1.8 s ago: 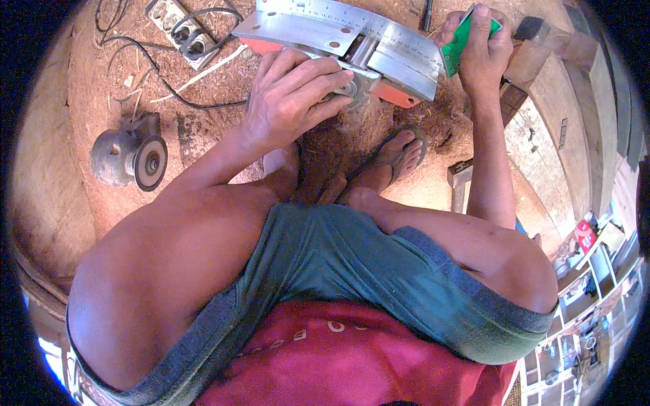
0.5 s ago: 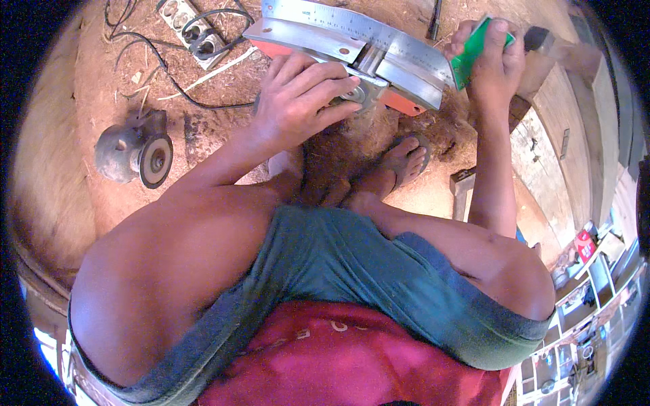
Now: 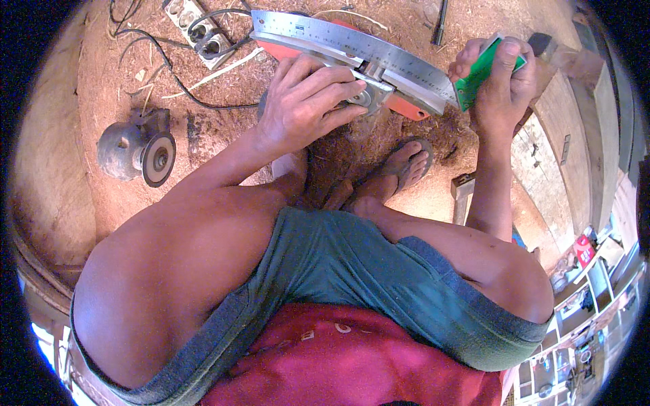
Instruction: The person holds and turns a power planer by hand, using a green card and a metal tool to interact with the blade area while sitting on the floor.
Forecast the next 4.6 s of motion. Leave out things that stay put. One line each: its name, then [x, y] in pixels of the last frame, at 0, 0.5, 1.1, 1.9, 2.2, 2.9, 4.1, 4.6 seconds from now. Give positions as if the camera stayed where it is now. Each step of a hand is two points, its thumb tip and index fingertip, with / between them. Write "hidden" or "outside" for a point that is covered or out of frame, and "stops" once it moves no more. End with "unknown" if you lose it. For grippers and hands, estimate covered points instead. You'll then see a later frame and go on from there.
right hand: [511, 43]/[491, 42] [504, 45]/[486, 44] [505, 47]/[486, 47] [502, 44]/[483, 48] [501, 43]/[481, 49] [502, 41]/[483, 46] [503, 42]/[480, 53] [503, 41]/[479, 53]

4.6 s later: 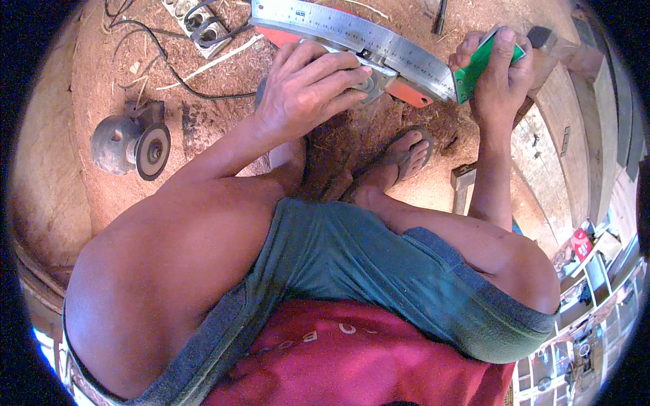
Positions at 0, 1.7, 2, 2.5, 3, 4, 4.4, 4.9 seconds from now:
steel try square with green handle: [391, 43] [393, 43] [393, 42] [408, 28] [404, 27] stops
right hand: [506, 30]/[482, 42] [507, 30]/[485, 37] [512, 33]/[490, 37] [508, 14]/[491, 19] [500, 12]/[484, 20] stops

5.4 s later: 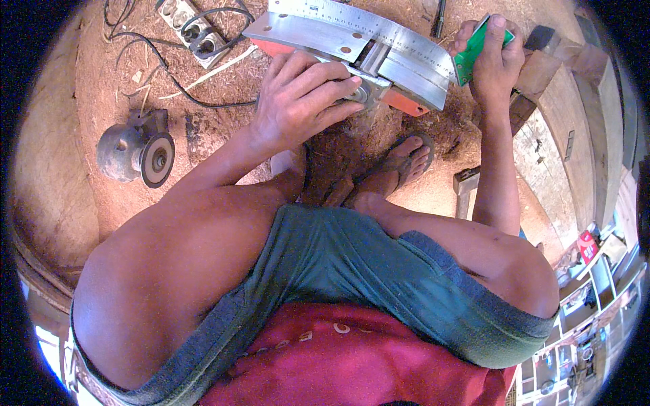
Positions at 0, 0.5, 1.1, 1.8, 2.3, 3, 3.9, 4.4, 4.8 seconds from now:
steel try square with green handle: [397, 35] [402, 26] outside outside outside [424, 16] [394, 25] [389, 28] [390, 30]
right hand: [496, 17]/[481, 23] [497, 15]/[479, 17] [405, 30]/[400, 18] [396, 48]/[383, 41] [399, 46]/[383, 39] [454, 13]/[500, 18] [499, 24]/[482, 22] [497, 21]/[481, 24] [496, 24]/[477, 23]

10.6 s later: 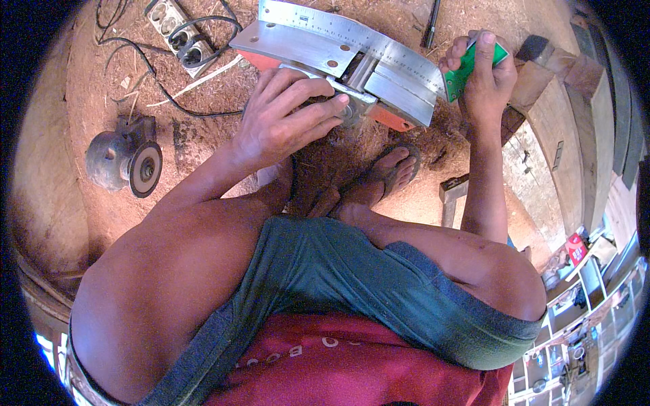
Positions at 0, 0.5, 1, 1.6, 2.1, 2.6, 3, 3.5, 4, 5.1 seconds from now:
steel try square with green handle: [386, 46] [386, 45] [387, 46] [386, 46] [386, 47] [388, 54] [379, 64] [372, 64] stops
right hand: [487, 35]/[465, 38] [487, 35]/[467, 36] [487, 34]/[466, 36] [488, 35]/[467, 37] [488, 35]/[466, 38] [514, 50]/[486, 48] [505, 48]/[474, 52] [493, 45]/[463, 48] [491, 54]/[462, 60] [490, 53]/[462, 59]

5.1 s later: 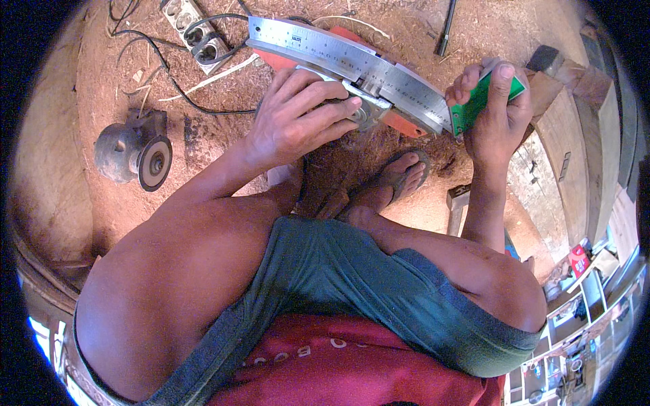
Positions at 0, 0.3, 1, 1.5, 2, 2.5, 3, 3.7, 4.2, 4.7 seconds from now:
steel try square with green handle: [386, 72] [386, 72] [386, 72] [387, 72] [387, 73] [388, 73] [387, 72] [438, 33] [430, 22] [430, 22]
right hand: [502, 64]/[475, 68] [502, 63]/[475, 67] [502, 61]/[476, 66] [502, 62]/[475, 65] [501, 63]/[474, 66] [505, 61]/[473, 68] [502, 63]/[475, 64] [499, 31]/[484, 31] [390, 89]/[381, 76] [387, 95]/[373, 80]

